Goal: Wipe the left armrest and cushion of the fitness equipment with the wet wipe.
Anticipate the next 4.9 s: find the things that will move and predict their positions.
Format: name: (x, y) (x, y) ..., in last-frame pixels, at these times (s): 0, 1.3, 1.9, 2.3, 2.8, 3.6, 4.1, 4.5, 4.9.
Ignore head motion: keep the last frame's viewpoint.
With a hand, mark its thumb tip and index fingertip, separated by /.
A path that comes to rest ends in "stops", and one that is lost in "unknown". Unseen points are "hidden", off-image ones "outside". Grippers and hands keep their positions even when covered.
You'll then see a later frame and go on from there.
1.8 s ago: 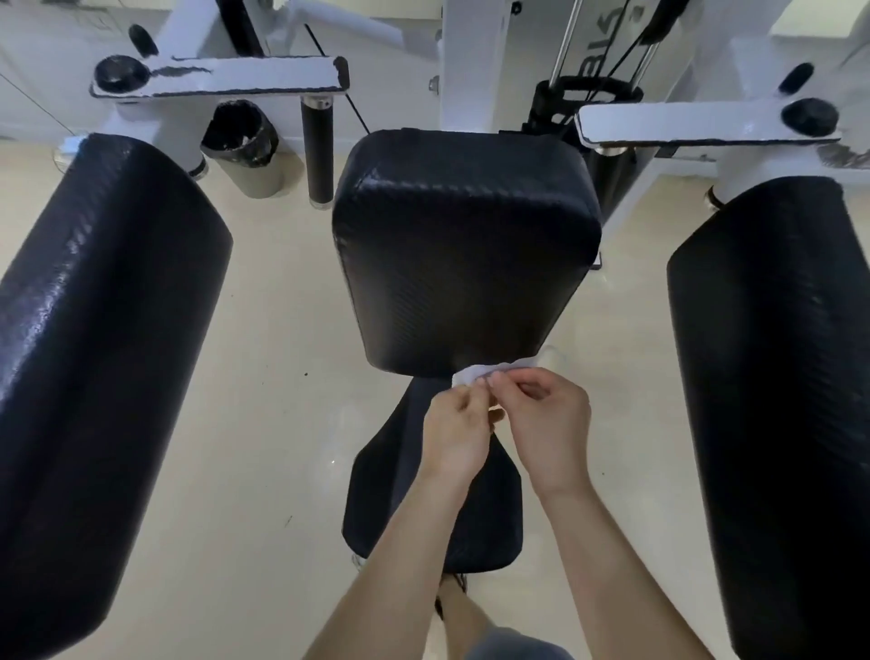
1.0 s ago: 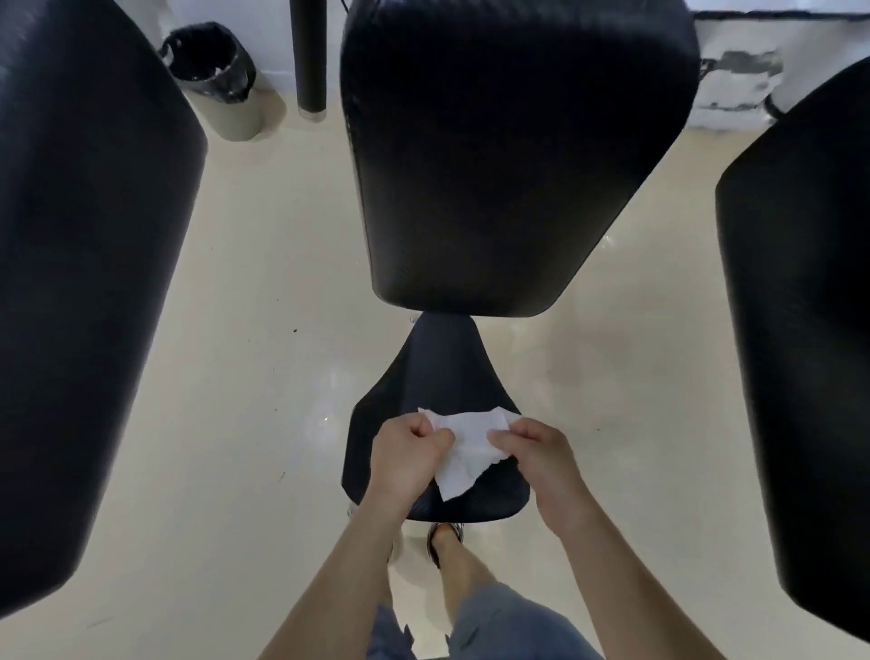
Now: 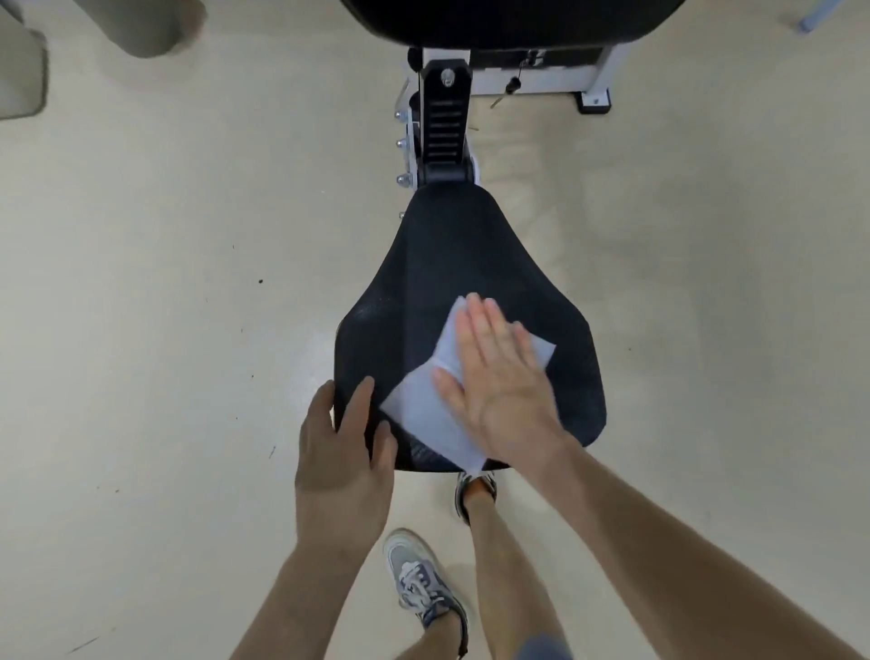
white wet wipe: (455, 385) (425, 251) (496, 373) (474, 346) (428, 259) (447, 384) (545, 373) (408, 406) (351, 395)
left hand: (373, 424)/(365, 379) (389, 346)/(353, 312) (382, 349)/(351, 310) (384, 356)/(356, 319) (387, 359)/(358, 320) (366, 386)/(361, 336) (381, 418)/(366, 362) (321, 442)/(339, 397) (405, 410)/(388, 364)
right hand: (445, 365)/(473, 317) (410, 222)/(427, 178) (430, 391)/(437, 338) (410, 355)/(423, 301) (353, 272)/(355, 256) (384, 426)/(389, 357) (568, 310)/(576, 334) (346, 435)/(368, 371) (485, 376)/(475, 344)

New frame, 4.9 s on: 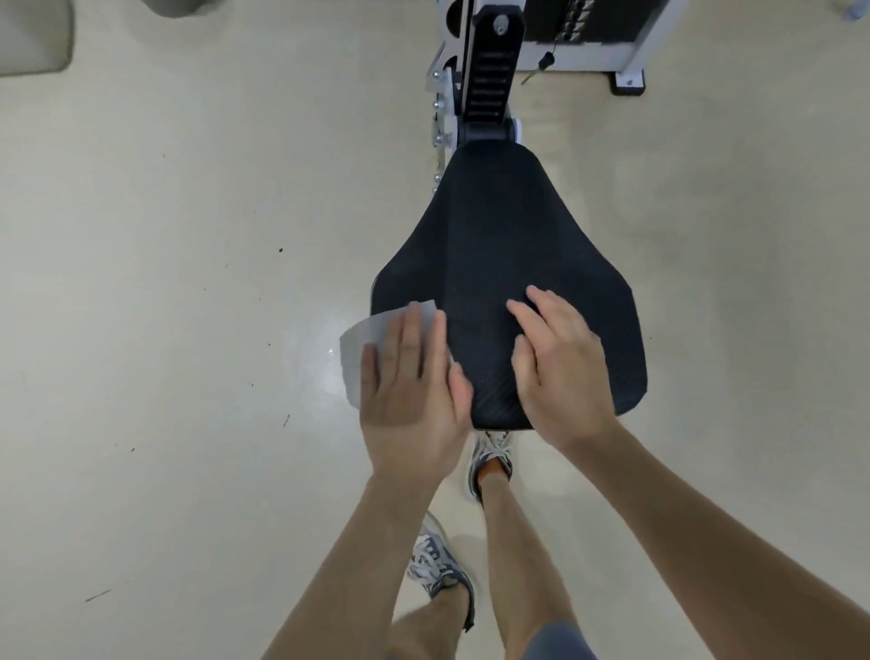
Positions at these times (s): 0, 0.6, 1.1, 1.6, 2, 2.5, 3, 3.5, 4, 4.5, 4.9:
white wet wipe: (387, 347) (477, 243) (489, 221) (514, 296) (423, 324) (617, 341) (564, 276) (546, 268) (532, 348) (545, 405) (480, 429)
left hand: (443, 365)/(425, 318) (492, 171)/(449, 149) (553, 200)/(523, 157) (574, 291)/(555, 245) (463, 308)/(432, 267) (670, 300)/(677, 259) (484, 296)/(475, 261) (446, 297)/(459, 257) (422, 418)/(413, 364) (465, 431)/(482, 369) (545, 526)/(511, 459)
right hand: (527, 333)/(515, 303) (505, 347)/(508, 305) (515, 352)/(507, 321) (636, 330)/(650, 293) (615, 383)/(625, 330) (681, 367)/(700, 315) (565, 266)/(579, 258) (516, 273)/(526, 229) (501, 391)/(507, 337) (589, 405)/(574, 395) (519, 417)/(451, 418)

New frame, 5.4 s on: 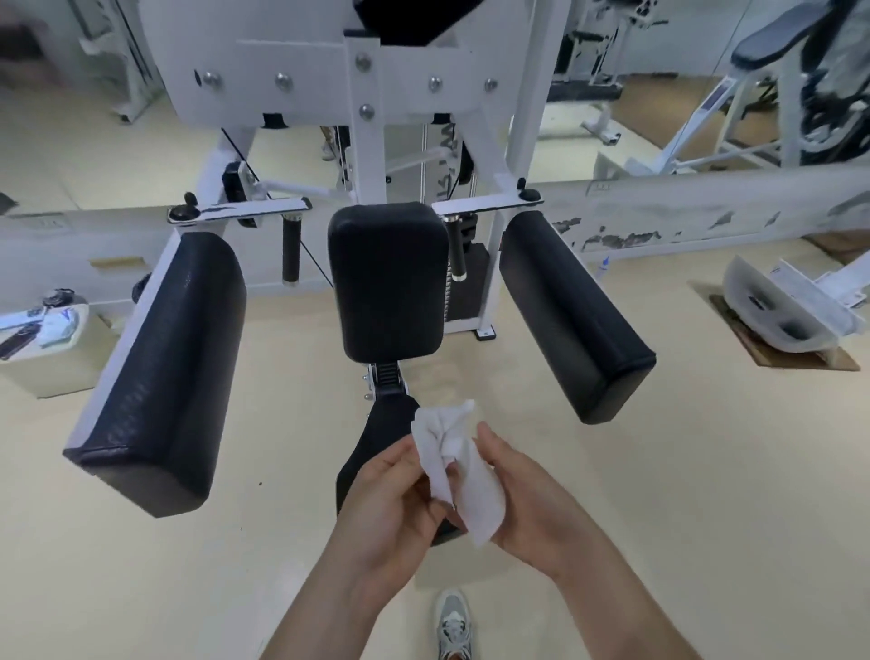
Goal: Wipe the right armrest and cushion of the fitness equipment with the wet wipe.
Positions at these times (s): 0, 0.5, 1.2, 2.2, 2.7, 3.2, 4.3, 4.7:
white wet wipe: (457, 467) (599, 440) (614, 325) (524, 229) (515, 261) (524, 305) (574, 325) (551, 316)
left hand: (443, 464)/(464, 460) (521, 427)/(539, 431) (645, 321)/(605, 313) (547, 221)/(518, 246) (534, 248)/(533, 258) (524, 280)/(540, 302) (621, 323)/(581, 302) (554, 297)/(536, 292)
right hand: (482, 413)/(438, 447) (647, 386)/(649, 334) (642, 334)/(634, 314) (559, 260)/(562, 244) (543, 253)/(528, 238) (543, 252)/(527, 231) (600, 273)/(580, 247) (569, 314)/(553, 282)

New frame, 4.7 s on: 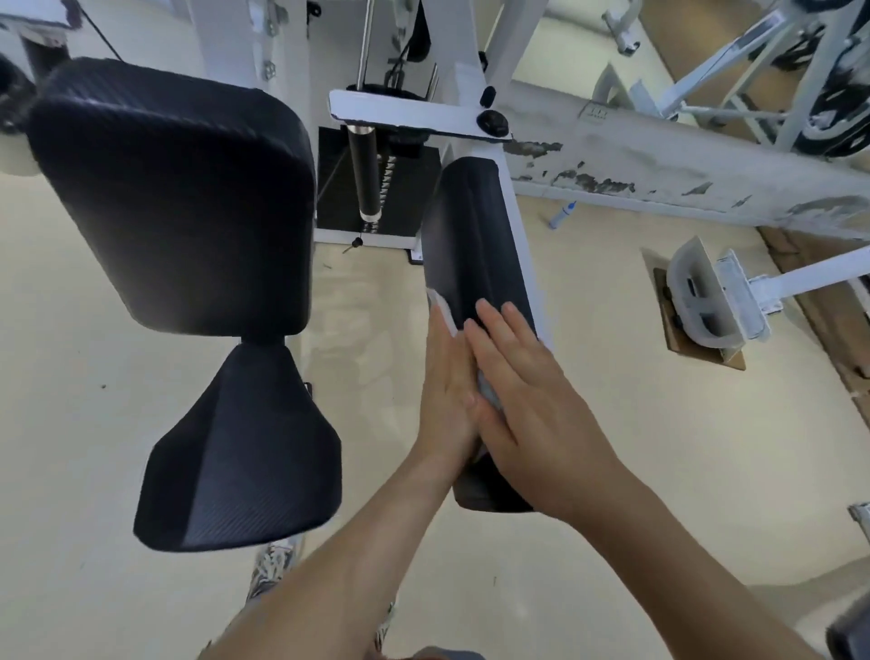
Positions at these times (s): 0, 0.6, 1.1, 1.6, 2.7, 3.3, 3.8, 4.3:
white wet wipe: (459, 347) (475, 473) (547, 462) (491, 445) (526, 413) (479, 266) (479, 385) (329, 528)
left hand: (469, 328)/(452, 298) (484, 402)/(460, 370) (567, 435)/(593, 375) (547, 376)/(548, 339) (459, 371)/(526, 353) (388, 354)/(444, 323) (254, 326)/(316, 314) (343, 556)/(367, 481)
right hand: (476, 381)/(471, 313) (513, 380)/(507, 323) (593, 466)/(590, 391) (523, 377)/(557, 335) (520, 440)/(560, 415) (481, 280)/(528, 253) (467, 411)/(473, 368) (351, 515)/(323, 488)

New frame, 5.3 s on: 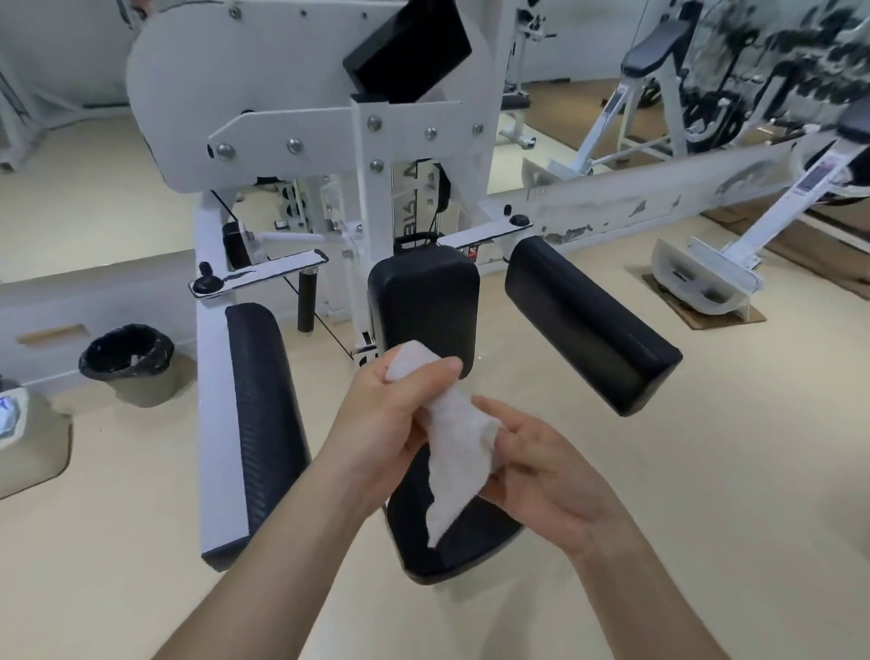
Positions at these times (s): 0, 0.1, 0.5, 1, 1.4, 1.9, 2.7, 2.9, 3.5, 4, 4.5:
white wet wipe: (451, 435) (437, 427) (441, 415) (535, 330) (630, 300) (584, 280) (580, 312) (546, 278) (554, 261) (633, 326) (625, 322)
left hand: (464, 365)/(441, 376) (437, 350)/(413, 366) (456, 335)/(482, 336) (483, 278)/(512, 254) (579, 288)/(591, 278) (603, 305)/(602, 281) (593, 292)/(577, 274) (598, 281)/(575, 261) (612, 297)/(579, 271) (645, 343)/(619, 313) (668, 332)/(637, 330)
right hand: (480, 423)/(456, 412) (496, 405)/(478, 394) (506, 371)/(493, 342) (550, 319)/(539, 319) (655, 270)/(660, 256) (598, 299)/(592, 269) (572, 281)/(557, 267) (547, 264)/(540, 249) (555, 273)/(538, 250) (640, 355)/(604, 314) (629, 322)/(617, 346)

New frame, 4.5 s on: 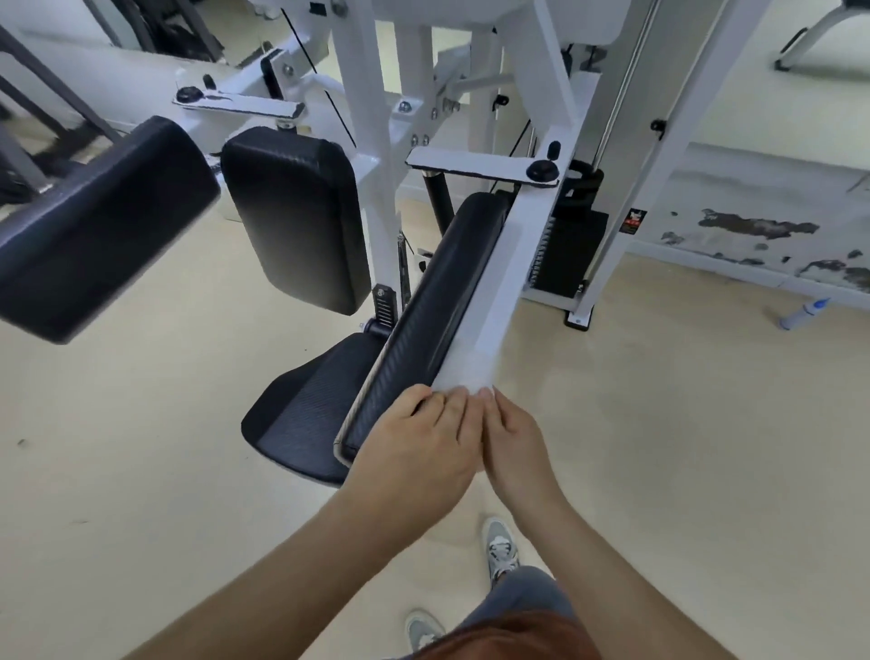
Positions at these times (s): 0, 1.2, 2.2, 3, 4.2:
white wet wipe: (462, 381) (514, 232) (527, 223) (468, 178) (466, 173)
left hand: (455, 435)/(459, 403) (469, 305)/(457, 240) (504, 209)/(490, 185) (492, 190)/(473, 163) (441, 145)/(435, 140)
right hand: (479, 389)/(457, 406) (538, 204)/(535, 233) (519, 224)/(542, 220) (477, 191)/(461, 145) (481, 184)/(471, 168)

